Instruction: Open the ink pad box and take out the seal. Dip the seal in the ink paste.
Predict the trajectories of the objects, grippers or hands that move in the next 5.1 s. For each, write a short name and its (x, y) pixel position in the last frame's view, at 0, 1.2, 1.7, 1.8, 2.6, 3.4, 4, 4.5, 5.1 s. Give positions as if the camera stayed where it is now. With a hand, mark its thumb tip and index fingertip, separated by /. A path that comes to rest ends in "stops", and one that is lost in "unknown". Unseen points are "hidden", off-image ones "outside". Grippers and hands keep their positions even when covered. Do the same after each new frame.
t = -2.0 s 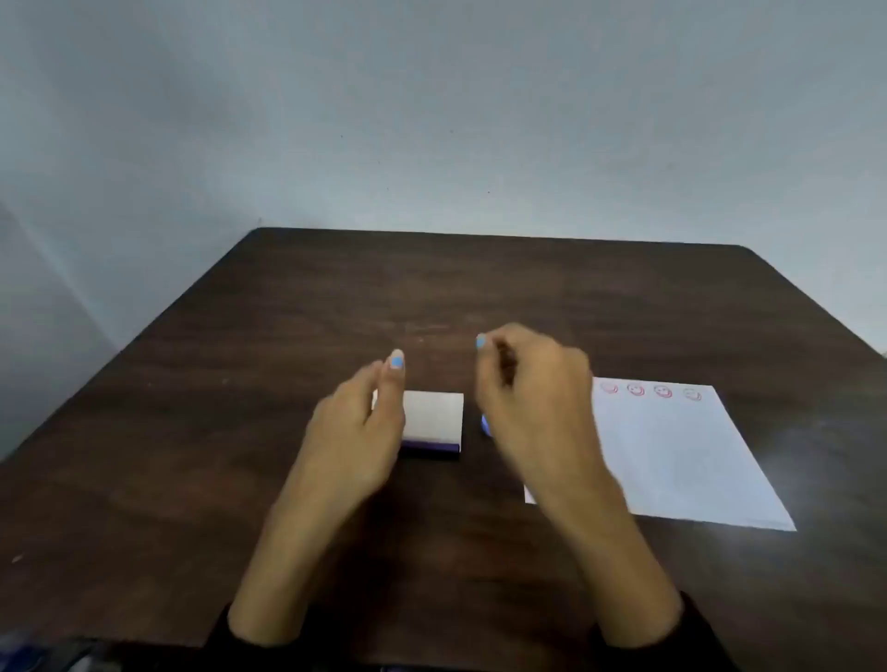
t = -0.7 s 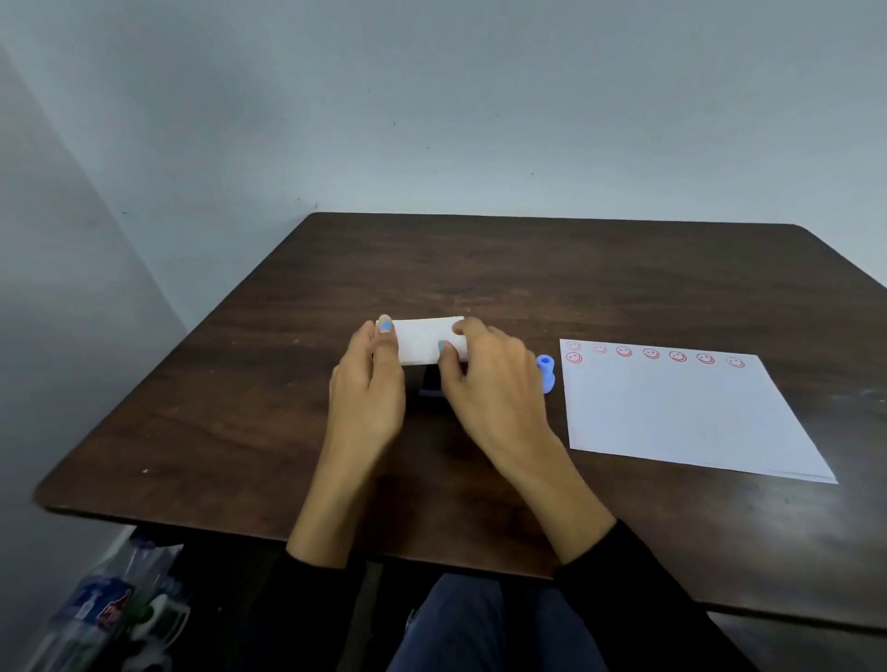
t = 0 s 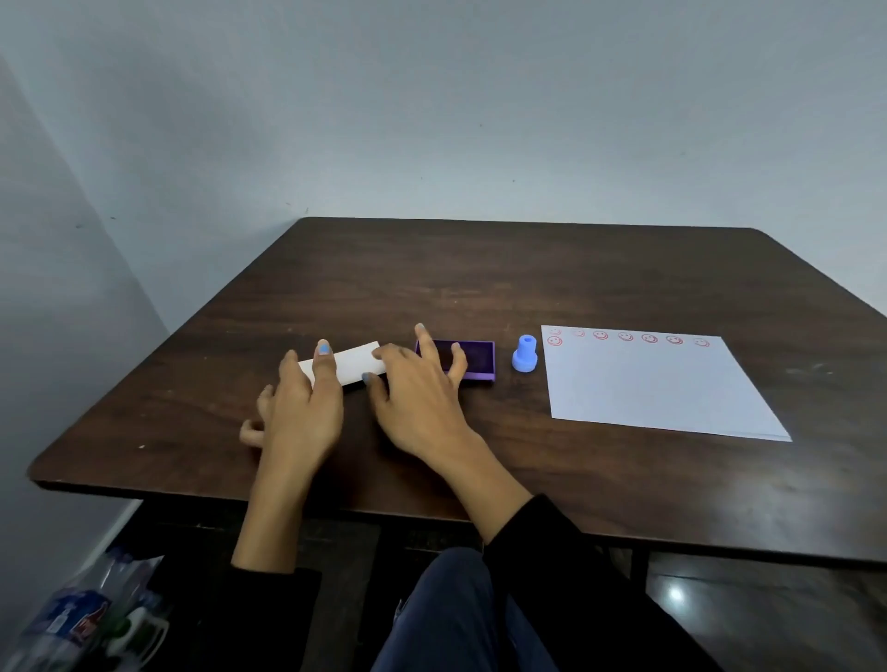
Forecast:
white ink pad lid: (344, 366) (311, 374) stops
small blue seal stamp: (525, 351) (525, 315) (526, 326) (528, 321) (580, 272) (464, 307) (452, 349) stops
round blue stamp cap: (524, 366) (518, 328) (522, 341) (526, 340) (549, 388) stops
left hand: (321, 346)/(298, 349) (525, 324)/(514, 312) (526, 342)/(515, 328) (530, 340)/(518, 331) (454, 394)/(447, 339) (459, 394)/(458, 348) stops
right hand: (374, 369)/(379, 351) (511, 304)/(533, 305) (518, 321)/(527, 310) (522, 319)/(526, 302) (584, 270)/(576, 265) (462, 308)/(460, 291) (446, 351)/(441, 331) (439, 358)/(446, 340) (444, 357)/(442, 338)

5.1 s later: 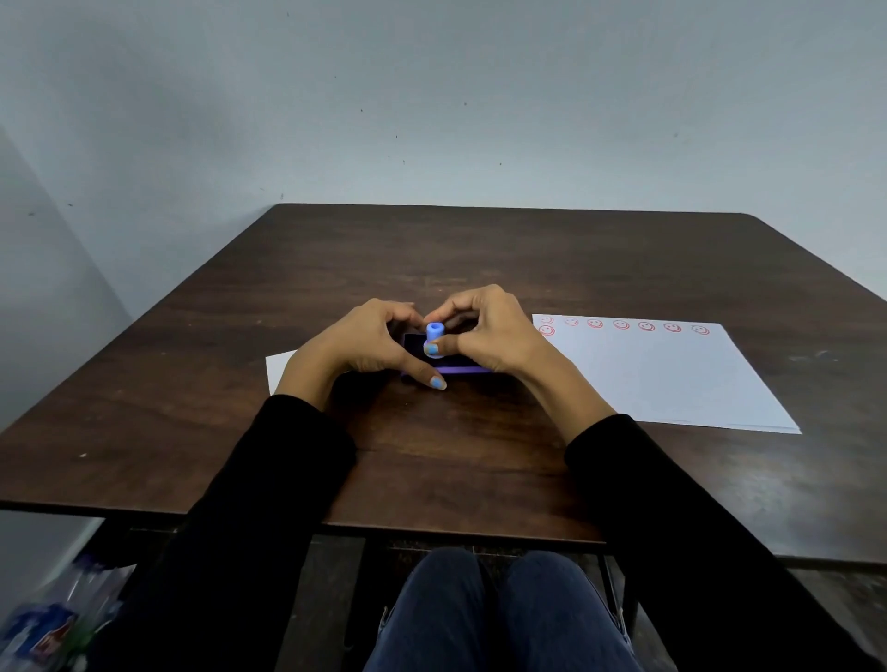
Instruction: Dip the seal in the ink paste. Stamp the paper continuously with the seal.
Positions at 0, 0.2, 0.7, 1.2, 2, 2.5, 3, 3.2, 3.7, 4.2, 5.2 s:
small blue seal stamp: (434, 339) (434, 338) (434, 340) (532, 253) (605, 237) (601, 309) (589, 329) (584, 334) (581, 339) stops
left hand: (442, 382)/(443, 339) (442, 383)/(444, 338) (440, 384)/(441, 340) (456, 370)/(446, 310) (563, 375)/(552, 309) (576, 403)/(559, 328) (574, 406)/(562, 329) (572, 406)/(560, 330) (574, 405)/(557, 331) (578, 406)/(561, 332) (582, 409)/(561, 335)
right hand: (428, 349)/(425, 328) (422, 351)/(430, 332) (424, 356)/(430, 335) (531, 246)/(542, 239) (613, 223)/(617, 227) (598, 290)/(609, 291) (583, 313)/(598, 309) (579, 319)/(593, 313) (576, 329)/(588, 320) (572, 332)/(585, 325) (566, 330)/(584, 330)

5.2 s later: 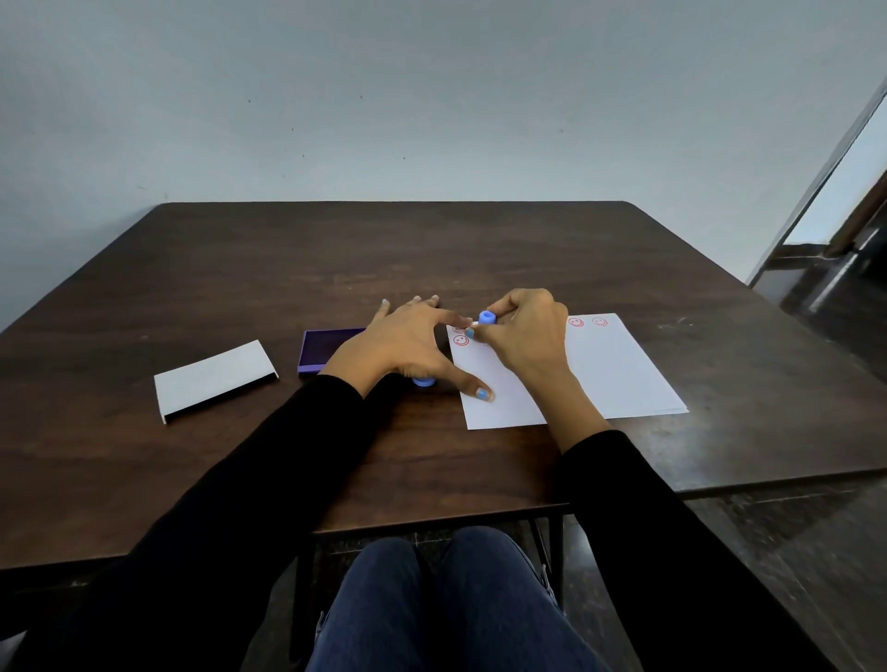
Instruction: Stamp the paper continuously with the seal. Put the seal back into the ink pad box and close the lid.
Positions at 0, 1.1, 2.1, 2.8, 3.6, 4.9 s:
small blue seal stamp: (485, 324) (484, 321) (657, 219) (655, 233) (393, 255) (403, 287)
round blue stamp cap: (424, 381) (424, 381) (424, 381) (414, 327) (370, 264) (402, 301)
left hand: (487, 388)/(469, 321) (488, 387)/(471, 316) (447, 384)/(437, 338) (421, 344)/(413, 326) (384, 274)/(374, 252) (364, 287)/(369, 243)
right hand: (471, 316)/(487, 314) (466, 319)/(487, 316) (671, 202)/(661, 215) (657, 221)/(657, 225) (389, 248)/(394, 246) (397, 301)/(393, 279)

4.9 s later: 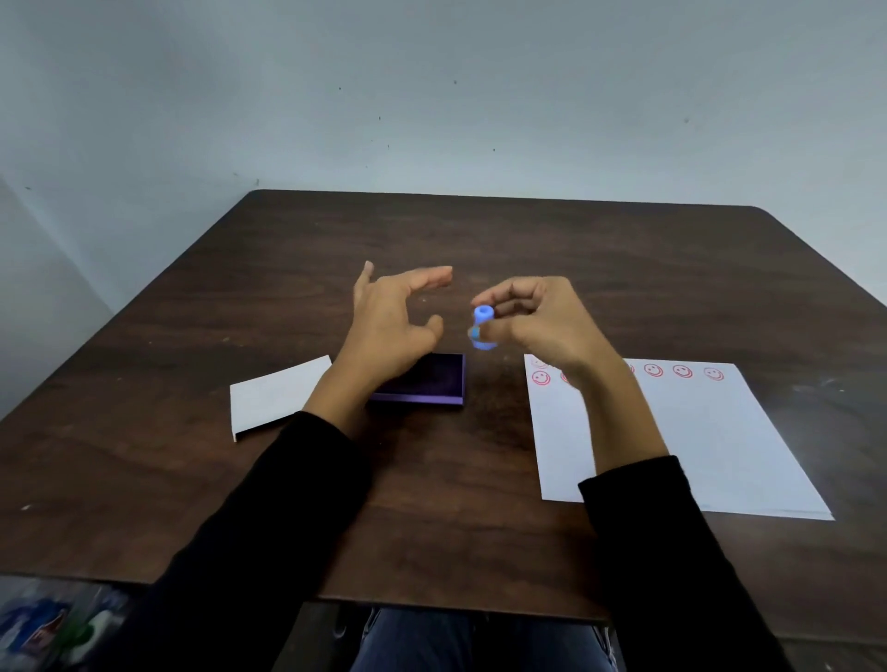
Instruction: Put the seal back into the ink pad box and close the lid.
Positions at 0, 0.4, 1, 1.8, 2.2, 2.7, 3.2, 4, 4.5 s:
white ink pad lid: (280, 396) (280, 396) (280, 396) (346, 368) (410, 368) (417, 370) stops
small blue seal stamp: (484, 324) (495, 364) stops
round blue stamp cap: (482, 342) (495, 381) stops
left hand: (440, 314)/(451, 266) (429, 297)/(431, 261) (284, 302)/(271, 294) (298, 387)/(295, 348) (361, 394)/(359, 343) (369, 399)/(365, 349) (372, 399)/(369, 362) (410, 400)/(380, 348) (428, 414)/(361, 337)
right hand: (475, 336)/(473, 310) (497, 376)/(481, 358) (444, 277)/(414, 271) (394, 363)/(391, 329) (452, 374)/(452, 348) (451, 375)/(456, 369) (452, 377)/(454, 374) (502, 362)/(515, 323) (544, 393)/(575, 339)

